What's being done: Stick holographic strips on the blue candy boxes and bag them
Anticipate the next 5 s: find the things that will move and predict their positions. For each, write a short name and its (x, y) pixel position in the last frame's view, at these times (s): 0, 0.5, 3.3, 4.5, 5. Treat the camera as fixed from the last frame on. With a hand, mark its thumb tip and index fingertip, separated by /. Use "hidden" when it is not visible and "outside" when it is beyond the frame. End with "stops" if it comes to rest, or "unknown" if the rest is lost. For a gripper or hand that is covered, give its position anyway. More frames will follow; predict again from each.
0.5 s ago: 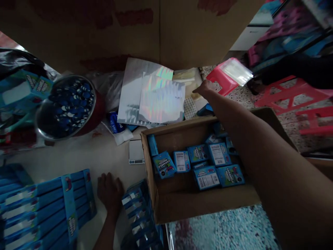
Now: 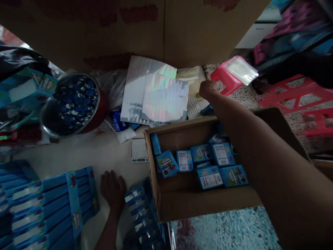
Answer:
stack of yellowish clear plastic bags: (193, 80) (194, 78) outside outside outside
left hand: (120, 177)/(112, 171) (120, 177)/(112, 171) (117, 188)/(113, 185) (288, 246)/(278, 227) outside

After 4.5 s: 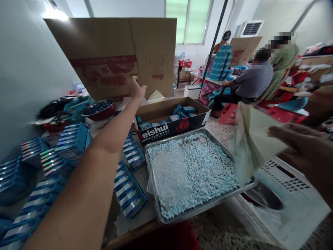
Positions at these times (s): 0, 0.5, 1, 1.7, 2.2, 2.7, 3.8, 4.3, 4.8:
stack of yellowish clear plastic bags: (253, 141) (227, 159) (209, 171) stops
display pack of blue candy boxes: (129, 190) (129, 190) (129, 190) (129, 190) (125, 190) (126, 233) outside stops
clear plastic bag: (168, 175) (168, 175) (168, 175) (174, 174) (185, 170) (183, 170) hidden hidden (142, 175)
left hand: (151, 89)/(147, 86) (130, 176)/(131, 168) (142, 224)/(122, 210) (122, 230)/(110, 205) (136, 219)/(110, 204) outside/(110, 246) (119, 219)/(120, 202) (118, 229)/(129, 223) (113, 206)/(111, 195)

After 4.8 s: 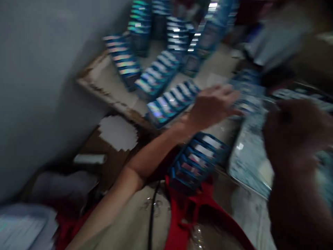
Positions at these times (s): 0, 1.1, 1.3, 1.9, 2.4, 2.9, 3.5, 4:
clear plastic bag: (255, 115) (214, 117) (227, 107) (248, 110) (256, 103) (234, 110) (230, 108) (228, 111)
left hand: (245, 114)/(236, 103) (199, 117)/(194, 120) (206, 120)/(202, 119) (215, 119)/(211, 124) (220, 119)/(218, 124) (200, 132)/(204, 131) (201, 128)/(201, 127) (201, 128)/(202, 127)
right hand: (256, 106)/(247, 107) (221, 132)/(219, 134) (232, 133)/(227, 139) (251, 141)/(236, 144) (255, 141)/(245, 142) (240, 149)/(236, 148) (238, 142)/(233, 141) (234, 142)/(227, 139)

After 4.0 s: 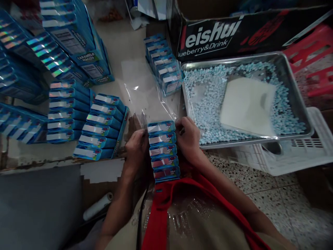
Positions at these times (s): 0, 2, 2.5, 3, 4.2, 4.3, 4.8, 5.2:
display pack of blue candy boxes: (164, 151) (161, 141) (163, 138) (163, 132) (142, 105) (136, 92) (131, 55) (127, 54)
clear plastic bag: (153, 108) (162, 131) (163, 131) (163, 129) (142, 105) (135, 92) (131, 54) (127, 53)
left hand: (146, 136)/(148, 134) (162, 171)/(155, 159) (165, 171)/(147, 145) (167, 164)/(150, 149) (144, 112)/(123, 100) (140, 99)/(117, 89) (130, 40)/(123, 46) (151, 80)/(134, 71)
right hand: (178, 128)/(172, 130) (149, 93)/(161, 101) unknown

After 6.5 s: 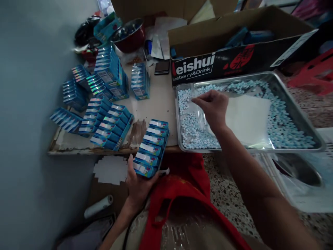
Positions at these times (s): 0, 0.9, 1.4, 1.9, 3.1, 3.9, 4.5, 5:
display pack of blue candy boxes: (151, 148) (158, 158) stops
clear plastic bag: (200, 115) (151, 114) (156, 116) (155, 119) (144, 124) (151, 114) (151, 115) (158, 115)
left hand: (158, 170)/(131, 153) (142, 119)/(144, 112) (147, 115)/(148, 118) (142, 128)/(144, 131) (136, 138)/(136, 139) (142, 137)/(142, 141) (144, 142)/(145, 143) (146, 144)/(146, 146)
right hand: (192, 98)/(194, 101) (151, 116)/(150, 116) (150, 120)/(153, 117) (168, 130)/(168, 132) (161, 144)/(156, 140) (168, 139)/(167, 141) (168, 143)/(168, 149) unknown

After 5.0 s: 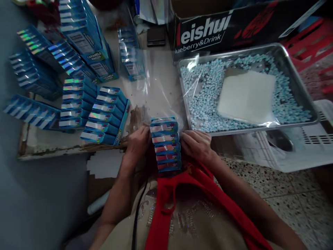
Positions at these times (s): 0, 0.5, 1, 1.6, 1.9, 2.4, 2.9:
display pack of blue candy boxes: (165, 144) (165, 144) (167, 145) (164, 127) (166, 127) (165, 120) (165, 123)
clear plastic bag: (161, 97) (160, 114) (168, 136) (166, 125) (166, 125) (165, 121) (166, 127)
left hand: (151, 133)/(150, 136) (150, 147)/(151, 149) (162, 172)/(162, 172) (163, 157)/(145, 135) (163, 156)/(149, 135) (167, 158)/(145, 134) (149, 102)/(145, 97)

